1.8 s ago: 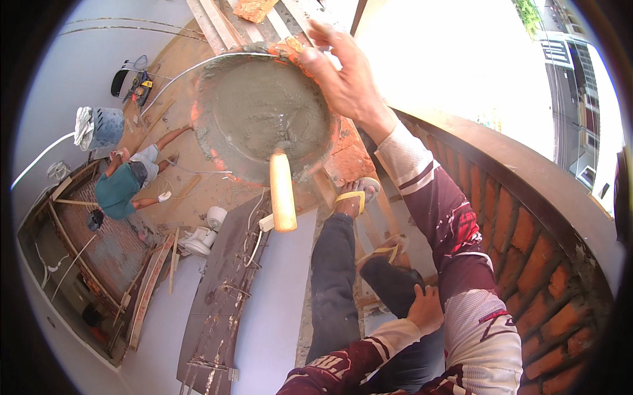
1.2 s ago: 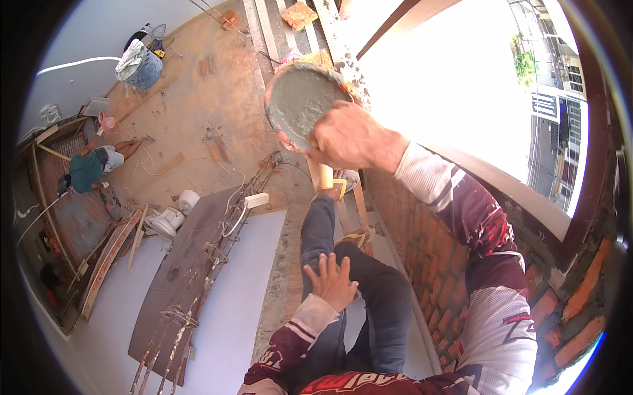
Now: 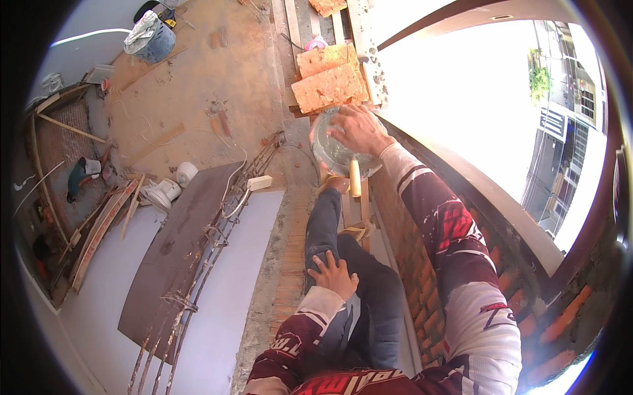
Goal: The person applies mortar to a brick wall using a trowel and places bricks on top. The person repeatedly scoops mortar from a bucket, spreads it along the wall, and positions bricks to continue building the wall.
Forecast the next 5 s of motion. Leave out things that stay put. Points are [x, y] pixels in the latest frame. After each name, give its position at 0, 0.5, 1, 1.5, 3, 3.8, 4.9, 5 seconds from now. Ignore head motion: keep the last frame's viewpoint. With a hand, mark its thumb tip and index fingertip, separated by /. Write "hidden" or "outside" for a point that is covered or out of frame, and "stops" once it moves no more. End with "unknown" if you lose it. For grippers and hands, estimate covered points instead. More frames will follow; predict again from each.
red clay brick: [328, 89] [321, 91] [335, 104] hidden hidden hidden hidden hidden
left hand: [353, 275]/[338, 261] [353, 276]/[338, 263] [357, 262]/[339, 246] [303, 247]/[294, 238] [262, 215]/[258, 212] [256, 225]/[253, 218] [261, 221]/[254, 213] [271, 212]/[265, 206]
right hand: [333, 133]/[334, 123] [342, 94]/[320, 70] [335, 134]/[348, 97] unknown

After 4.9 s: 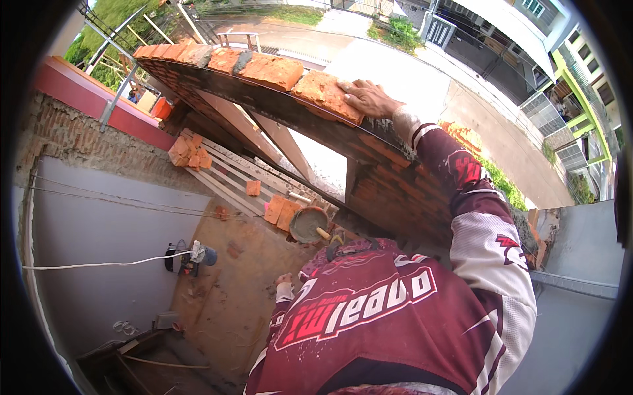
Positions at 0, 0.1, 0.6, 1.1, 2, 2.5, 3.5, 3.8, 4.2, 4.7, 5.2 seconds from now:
left hand: [291, 269]/[290, 271] [292, 264]/[291, 266] [303, 267]/[304, 269] [309, 289]/[310, 292] [297, 278]/[297, 280] [288, 272]/[288, 274] [323, 292]/[315, 290] [316, 303]/[306, 301] [317, 306]/[309, 304] [320, 299]/[314, 298] [325, 291]/[317, 289]
right hand: [344, 96]/[339, 83] [345, 94]/[339, 82] [325, 74]/[328, 61] [300, 63]/[309, 66] [299, 66]/[309, 68] [283, 146]/[279, 127] [391, 277]/[388, 275] [395, 275]/[393, 277] [390, 277]/[389, 277] [390, 275]/[389, 276] [376, 277]/[380, 273]

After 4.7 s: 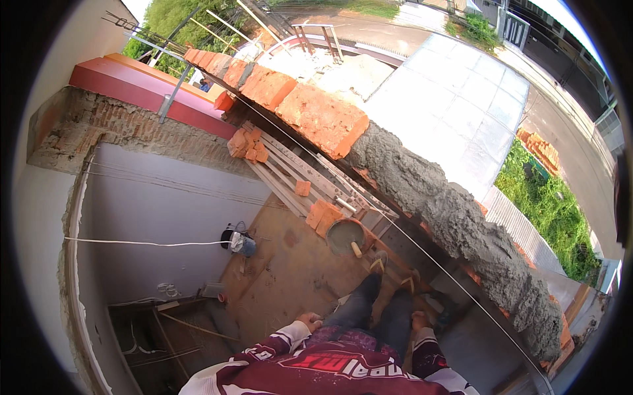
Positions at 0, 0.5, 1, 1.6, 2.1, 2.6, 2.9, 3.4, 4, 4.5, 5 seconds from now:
wooden-handled trowel: [354, 247] [354, 247] [354, 247] [354, 247] [354, 247] [361, 239] [357, 231] [352, 244] [350, 231] [352, 246] [349, 240]
left hand: [321, 322]/[318, 318] [332, 315]/[328, 310] [372, 328]/[352, 316] [382, 309]/[366, 295] [386, 306]/[371, 296] stops
right hand: [411, 315]/[411, 314] [390, 316]/[398, 311] [407, 298]/[413, 294] [419, 293]/[424, 289] [367, 259]/[372, 252] [372, 240]/[374, 235] [363, 232]/[369, 228] [360, 248]/[368, 248] [364, 232]/[366, 229] [360, 246]/[369, 246] [362, 244]/[371, 243]

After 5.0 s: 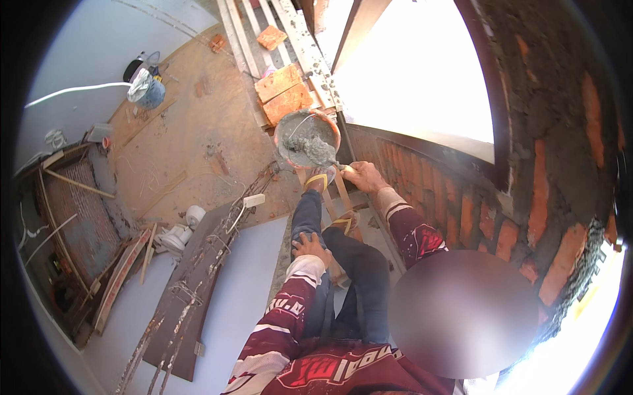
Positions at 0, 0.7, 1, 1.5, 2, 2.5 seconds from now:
wooden-handled trowel: [328, 158] [512, 375] hidden hidden [558, 358] [506, 336]
left hand: [326, 252]/[311, 232] [289, 231]/[278, 229] [282, 215]/[276, 220] [270, 205]/[262, 203] [277, 192]/[270, 192] [274, 198]/[269, 203]
right hand: [342, 173]/[349, 174] [504, 379]/[489, 366] [557, 379]/[564, 357] [574, 337]/[587, 322] [532, 371]/[544, 362] [461, 353]/[493, 331]

